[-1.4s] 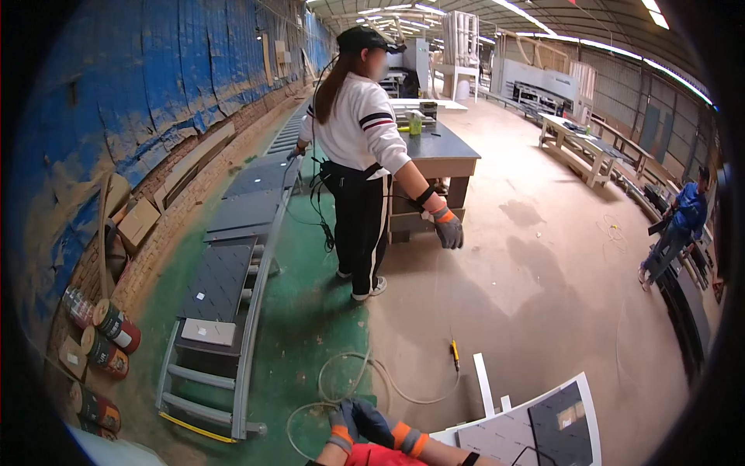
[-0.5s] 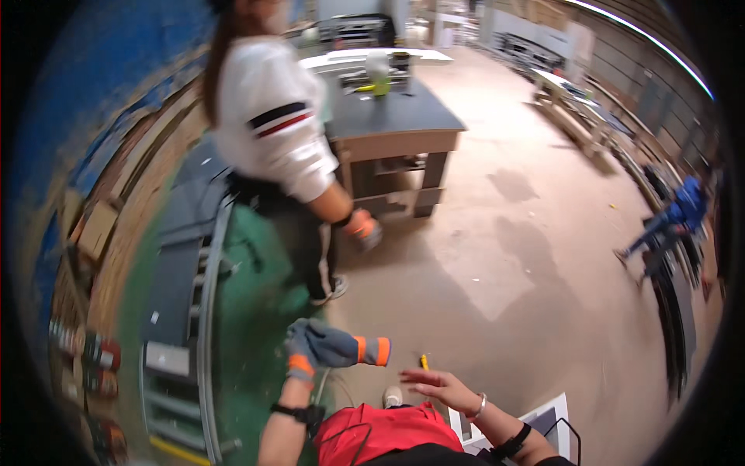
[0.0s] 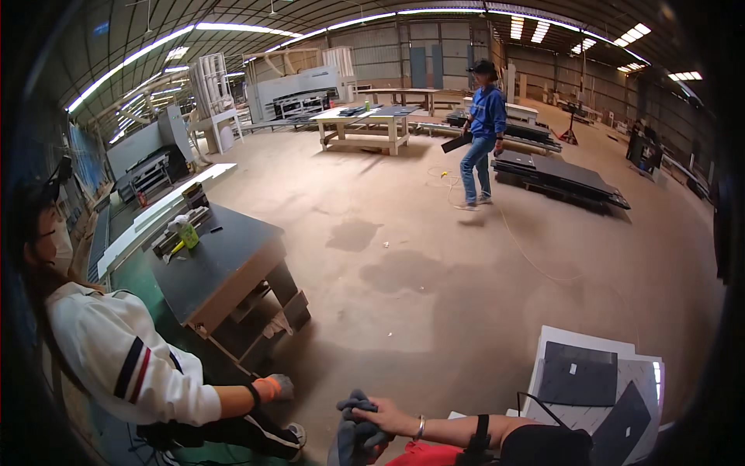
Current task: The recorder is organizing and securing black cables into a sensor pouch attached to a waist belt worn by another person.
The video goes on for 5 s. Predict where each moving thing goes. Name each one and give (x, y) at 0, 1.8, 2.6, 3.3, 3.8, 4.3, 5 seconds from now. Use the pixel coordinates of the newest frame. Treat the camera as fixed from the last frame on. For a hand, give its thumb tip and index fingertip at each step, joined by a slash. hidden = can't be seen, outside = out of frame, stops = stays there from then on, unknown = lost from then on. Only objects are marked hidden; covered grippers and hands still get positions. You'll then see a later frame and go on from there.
black cable bundle: outside outside outside outside (185, 445) (202, 451) (169, 411)
right hand: (356, 409)/(351, 404) (112, 438)/(108, 456) unknown

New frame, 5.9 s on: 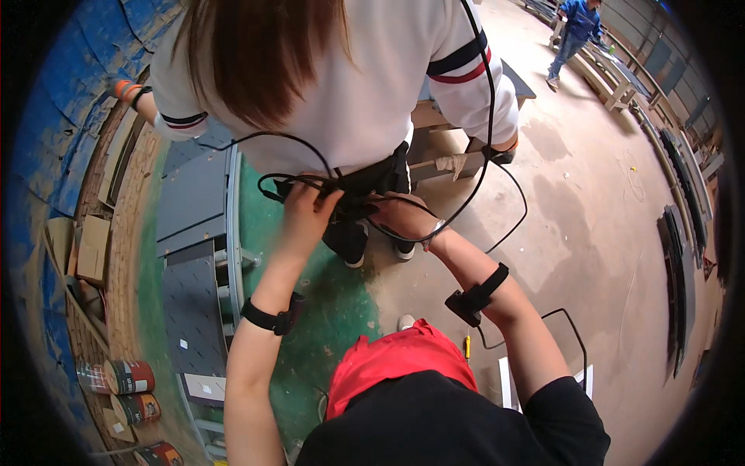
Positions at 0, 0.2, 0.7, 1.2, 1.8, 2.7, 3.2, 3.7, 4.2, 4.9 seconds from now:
black cable bundle: (340, 204) (343, 201) (335, 216) (301, 182) (320, 218) (335, 180) (332, 187) (333, 193) (348, 191) (335, 236)
left hand: (338, 196)/(327, 190) (345, 212)/(332, 195) (335, 221)/(326, 209) (321, 201)/(308, 196) (322, 240)/(323, 239) (338, 233)/(347, 245) (339, 238)/(346, 249) (338, 237)/(339, 243) (322, 222)/(328, 235) (327, 223)/(328, 230)
right hand: (371, 218)/(369, 202) (365, 211)/(366, 203) (370, 223)/(369, 222) (356, 225)/(357, 222) (353, 226)/(349, 217) (334, 192)/(347, 179) (333, 211)/(337, 186) (330, 208)/(339, 195) (344, 207)/(353, 201) (328, 234)/(333, 212)

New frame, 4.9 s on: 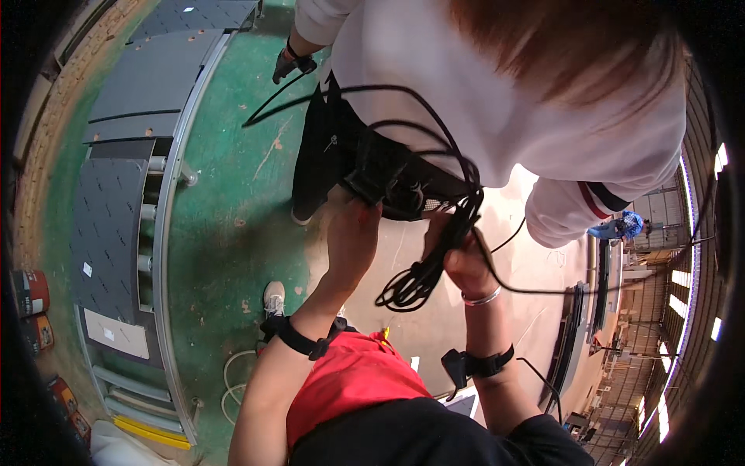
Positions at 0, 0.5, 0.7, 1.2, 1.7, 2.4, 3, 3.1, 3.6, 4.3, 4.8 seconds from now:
black cable bundle: (436, 256) (392, 302) (357, 259) (434, 170) (448, 169) (431, 147) (412, 155) (407, 162) (410, 164) (394, 190) (339, 134)
left hand: (378, 207)/(370, 215) (376, 197)/(372, 205) (367, 211)/(368, 205) (383, 205)/(363, 204) (358, 185)/(346, 203) (349, 183)/(340, 198) (363, 186)/(353, 194) (367, 186)/(356, 194) (373, 188)/(361, 201) (366, 189)/(361, 195) (308, 199)/(309, 201)
right hand: (448, 260)/(425, 214) (419, 312)/(362, 270) (372, 264)/(335, 240) (421, 186)/(432, 169) (429, 178)/(444, 159) (413, 157)/(431, 137) (400, 174)/(408, 156) (390, 195)/(398, 179) (410, 188)/(431, 184) (408, 221)/(411, 206) (368, 285)/(376, 268)

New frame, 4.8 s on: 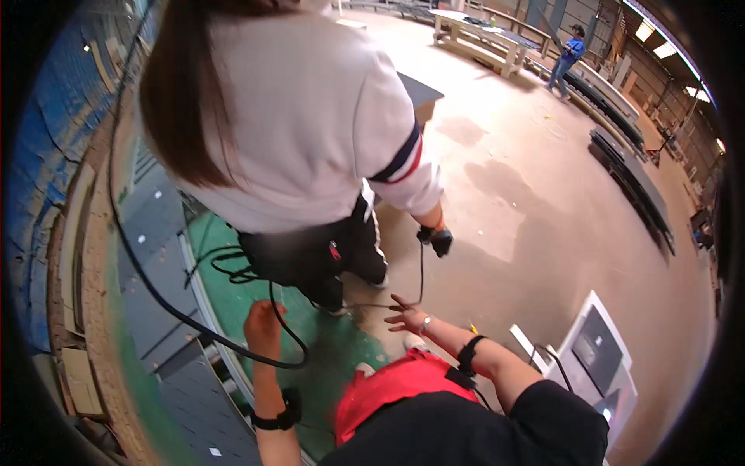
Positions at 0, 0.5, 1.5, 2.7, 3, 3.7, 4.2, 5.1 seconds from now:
black cable bundle: (250, 268) (250, 268) (256, 256) (251, 269) (265, 299) (257, 232) (265, 207) (244, 316)
left hand: (274, 306)/(276, 306) (311, 345)/(322, 326) (268, 264)/(246, 252) (268, 277)/(264, 272) (237, 293)/(239, 290) (216, 241)/(232, 230) (225, 224)/(238, 207) (203, 314)/(214, 301)
right hand: (389, 318)/(391, 301) (504, 247)/(480, 261) (350, 252)/(331, 249) (339, 225)/(328, 230) (339, 253)/(324, 251) (412, 31)/(364, 48) (442, 109)/(411, 101) (341, 345)/(323, 335)

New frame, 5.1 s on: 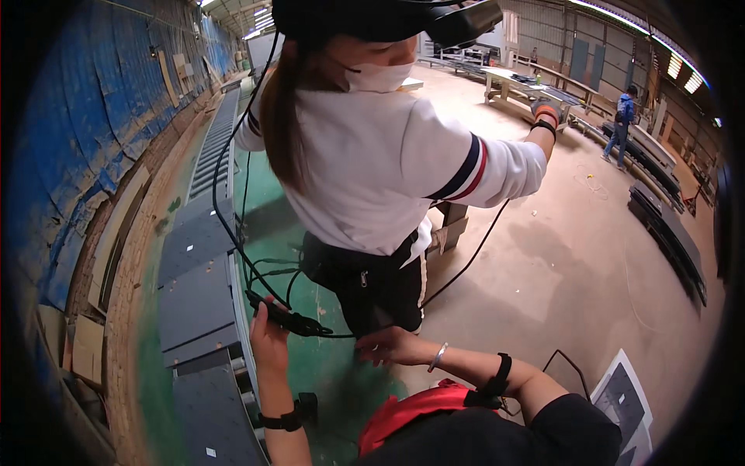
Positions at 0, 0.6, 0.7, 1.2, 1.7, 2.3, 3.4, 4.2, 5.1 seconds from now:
black cable bundle: (291, 320) (305, 334) (311, 334) (343, 317) (342, 359) (350, 362) (367, 369) (286, 385) (297, 381)
left hand: (259, 305)/(270, 298) (277, 322)/(284, 320) (276, 325)/(287, 321) (311, 304)/(331, 298) (345, 373)/(334, 330) (352, 373)/(346, 345) (363, 368)/(384, 360) (292, 390)/(301, 384) (305, 396)/(321, 390)
right hand: (373, 357)/(358, 348) (371, 357)/(357, 350) (377, 348)/(361, 333) (398, 323)/(392, 287) (411, 310)/(395, 311) (395, 437)/(376, 426) (404, 402)/(376, 375) (330, 402)/(317, 386) (305, 378)/(306, 371)

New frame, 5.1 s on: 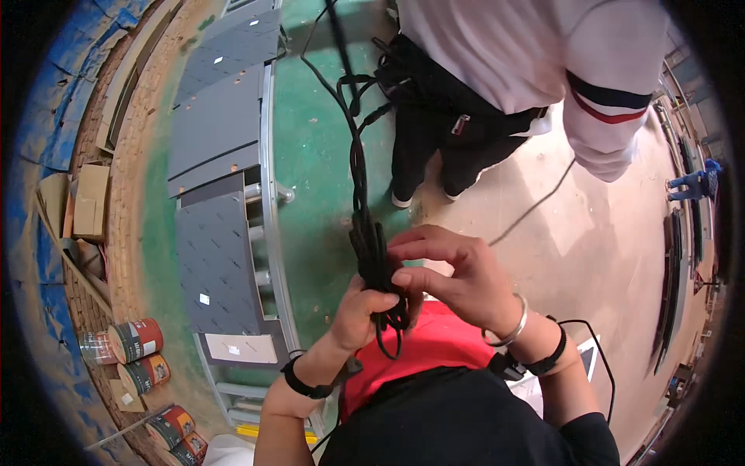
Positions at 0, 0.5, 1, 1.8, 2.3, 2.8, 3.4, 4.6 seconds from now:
black cable bundle: (376, 270) (383, 245) (369, 239) (378, 250) (344, 249) (318, 231) (330, 221) (375, 262)
left hand: (385, 299)/(408, 289) (403, 263)/(395, 250) (388, 250)/(392, 254) (402, 277)/(410, 272) (347, 248)/(368, 224) (326, 229)/(334, 224) (355, 238)/(350, 230) (387, 292)/(386, 267)
right hand: (398, 274)/(396, 255) (411, 273)/(421, 271) (419, 283)/(414, 252) (405, 237)/(405, 223) (380, 376)/(352, 356) (397, 336)/(383, 314) (527, 293)/(514, 281) (438, 204)/(431, 214)

